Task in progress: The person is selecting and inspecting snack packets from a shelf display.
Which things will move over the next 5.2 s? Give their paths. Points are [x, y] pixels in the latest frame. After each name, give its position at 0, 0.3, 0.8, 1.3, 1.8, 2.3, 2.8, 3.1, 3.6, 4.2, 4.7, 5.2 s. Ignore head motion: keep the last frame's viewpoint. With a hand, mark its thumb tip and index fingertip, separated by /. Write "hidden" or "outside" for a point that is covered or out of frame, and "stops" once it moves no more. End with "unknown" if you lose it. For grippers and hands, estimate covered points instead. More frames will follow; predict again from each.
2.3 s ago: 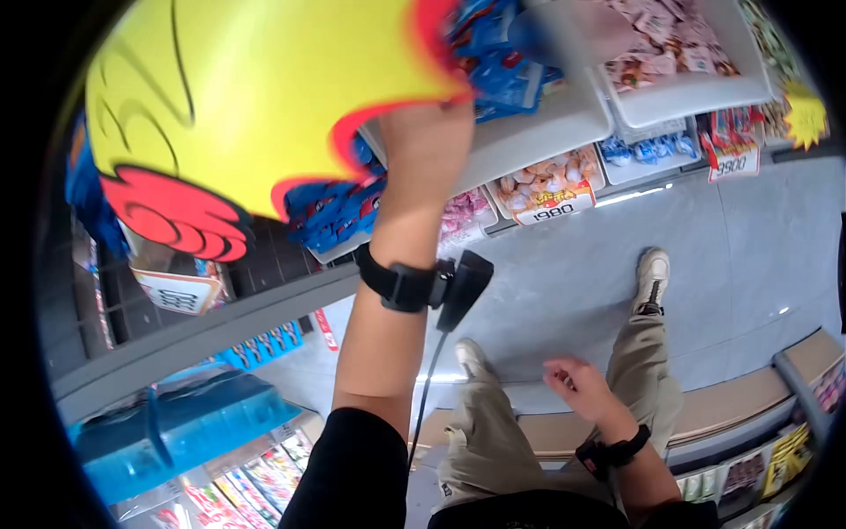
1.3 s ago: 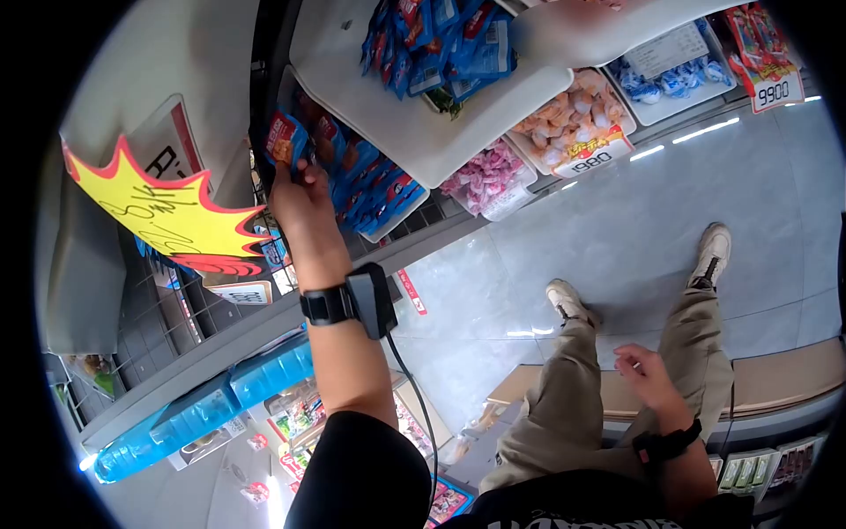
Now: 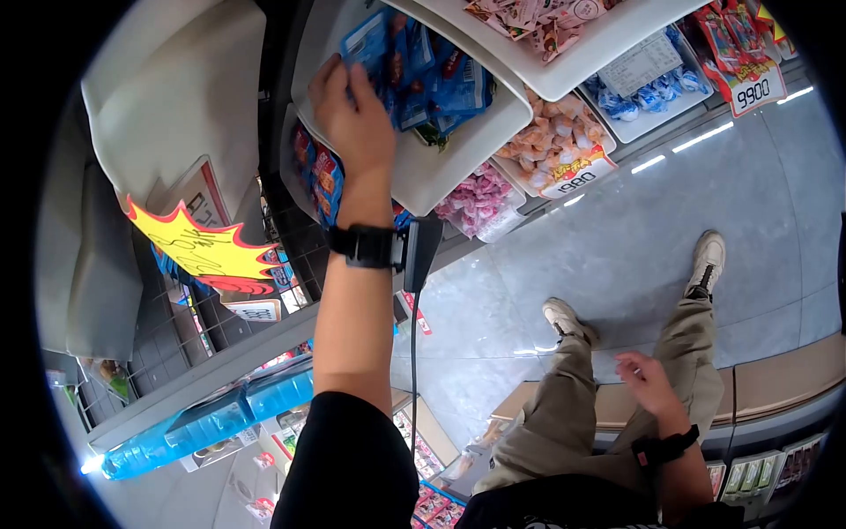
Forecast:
blue and red snack packet: [366, 44] [281, 151] [315, 161] [306, 179] hidden hidden hidden hidden hidden hidden hidden hidden
blue and red snack packet: hidden hidden hidden hidden hidden hidden [377, 81] [358, 122] [307, 233] [323, 222] [319, 205] hidden
left hand: [358, 63]/[352, 52] [287, 167]/[274, 152] [312, 190]/[309, 168] [295, 186]/[290, 171] [300, 148]/[286, 137] [362, 71]/[342, 63] [367, 78]/[360, 71] [344, 151]/[338, 136] [297, 246]/[296, 233] [313, 222]/[310, 220] [309, 209]/[311, 200] [315, 208]/[301, 198]

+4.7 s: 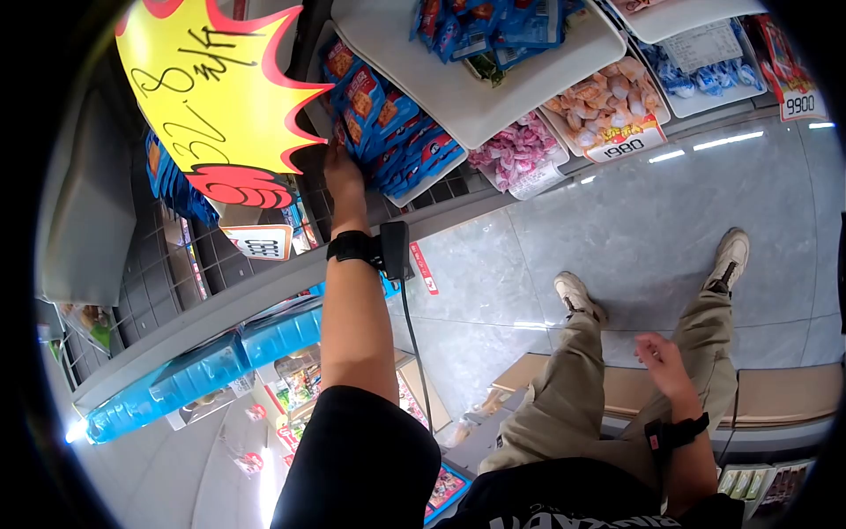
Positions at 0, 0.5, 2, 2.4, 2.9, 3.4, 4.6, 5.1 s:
blue and red snack packet: hidden hidden [345, 57] [317, 140] [324, 143] [328, 125] hidden hidden
blue and red snack packet: hidden hidden [419, 23] [483, 57] stops
left hand: [334, 139]/[336, 131] [348, 126]/[332, 115] [338, 89]/[330, 84] [289, 147]/[294, 143] [339, 154]/[329, 158] [317, 153]/[318, 143] [339, 86]/[330, 96] [498, 51]/[467, 14]

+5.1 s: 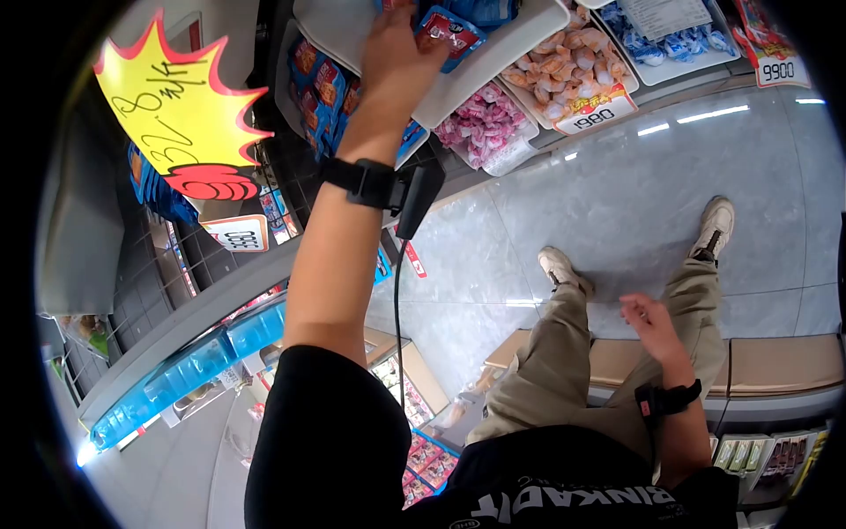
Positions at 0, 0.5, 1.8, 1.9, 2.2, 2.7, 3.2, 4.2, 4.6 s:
blue and red snack packet: [449, 36] [388, 60] hidden hidden hidden hidden hidden hidden hidden
blue and red snack packet: hidden hidden [400, 3] outside outside [376, 129] [280, 129] hidden hidden
left hand: [448, 32]/[417, 0] [376, 55]/[369, 56] [391, 41]/[357, 17] [419, 3]/outside [417, 14]/outside [354, 137]/[353, 105] [297, 139]/[290, 139] [295, 102]/[297, 96] [326, 66]/[318, 39]

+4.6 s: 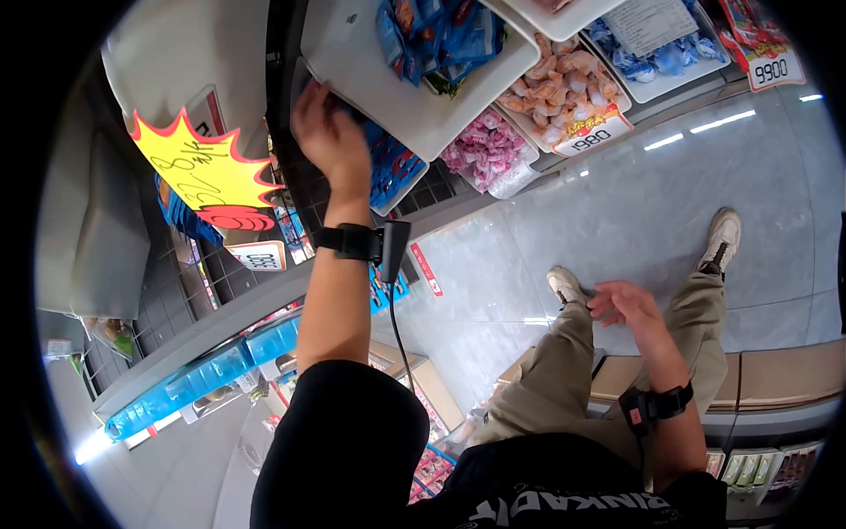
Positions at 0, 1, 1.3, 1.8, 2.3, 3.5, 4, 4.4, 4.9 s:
blue and red snack packet: hidden [361, 40] [300, 98] hidden hidden hidden hidden hidden hidden
blue and red snack packet: hidden hidden [401, 52] [401, 52] [402, 47] [372, 93] [309, 106] [306, 97] hidden
left hand: [332, 106]/[323, 81] [354, 54]/[352, 57] [289, 114]/[294, 101] [304, 134]/[304, 131] [425, 50]/[395, 39] [348, 115]/[359, 93] [294, 113]/[296, 97] [307, 89]/[298, 95] [444, 66]/[412, 54]
right hand: [617, 289]/[598, 286] [641, 279]/[624, 278] [645, 277]/[632, 277] [635, 281]/[624, 282] [648, 284]/[634, 284] [637, 286]/[624, 287] stops

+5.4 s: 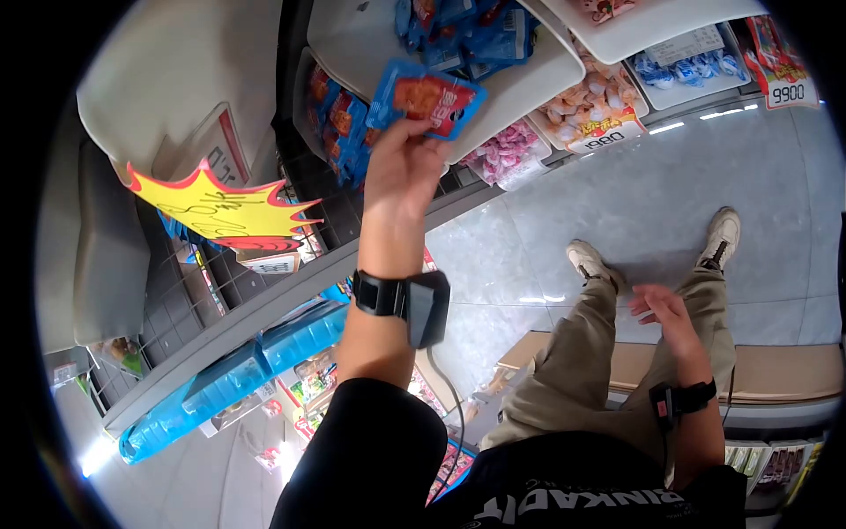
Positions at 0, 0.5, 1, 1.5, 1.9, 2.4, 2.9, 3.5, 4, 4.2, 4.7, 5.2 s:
blue and red snack packet: [426, 101] [331, 176] [334, 157] [328, 141] [331, 137] hidden hidden hidden hidden hidden hidden hidden
blue and red snack packet: hidden hidden hidden hidden hidden hidden hidden outside [431, 58] [445, 143] [581, 293] [531, 306]
left hand: [423, 114]/[415, 93] [329, 191]/[327, 179] [332, 174]/[335, 166] [355, 164]/[331, 140] [339, 162]/[331, 143] [336, 163]/[320, 139] [481, 20]/outside [453, 6]/outside [399, 41]/[394, 53] [375, 117]/[398, 114] [560, 322]/[545, 310] [508, 314]/[505, 303]
right hand: [650, 289]/[636, 288] [636, 297]/[623, 296] [625, 302]/[614, 300] [621, 302]/[610, 301] [623, 300]/[611, 300] [630, 302]/[618, 301] [656, 305]/[643, 302] [654, 297]/[639, 294] [639, 300]/[627, 297] [631, 296]/[618, 291] [604, 270]/[587, 262] [571, 315]/[558, 259]

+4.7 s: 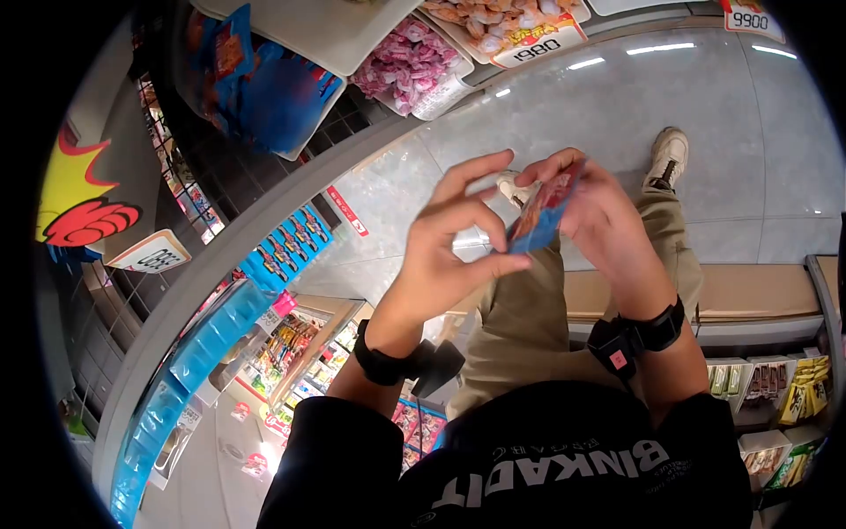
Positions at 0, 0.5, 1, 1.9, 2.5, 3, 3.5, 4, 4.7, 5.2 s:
blue and red snack packet: [546, 208] [478, 235] [200, 102] hidden hidden hidden hidden hidden hidden hidden
blue and red snack packet: hidden hidden hidden hidden outside [508, 205] [417, 194] [204, 74] [239, 79] [224, 84]
left hand: [522, 251]/[499, 238] [447, 252]/[441, 237] [199, 114]/[186, 116] outside outside [474, 182]/[480, 176] [395, 200]/[401, 177] [188, 80]/[191, 81] [219, 89]/[230, 72] [202, 89]/[199, 89]
right hand: [574, 174]/[546, 167] [539, 239]/[508, 165] [603, 256]/[592, 219] [620, 244]/[611, 211] [608, 231]/[598, 200] [575, 205]/[553, 150] [491, 265]/[492, 248] [594, 250]/[593, 241] [593, 236]/[585, 233] [588, 233]/[577, 234]

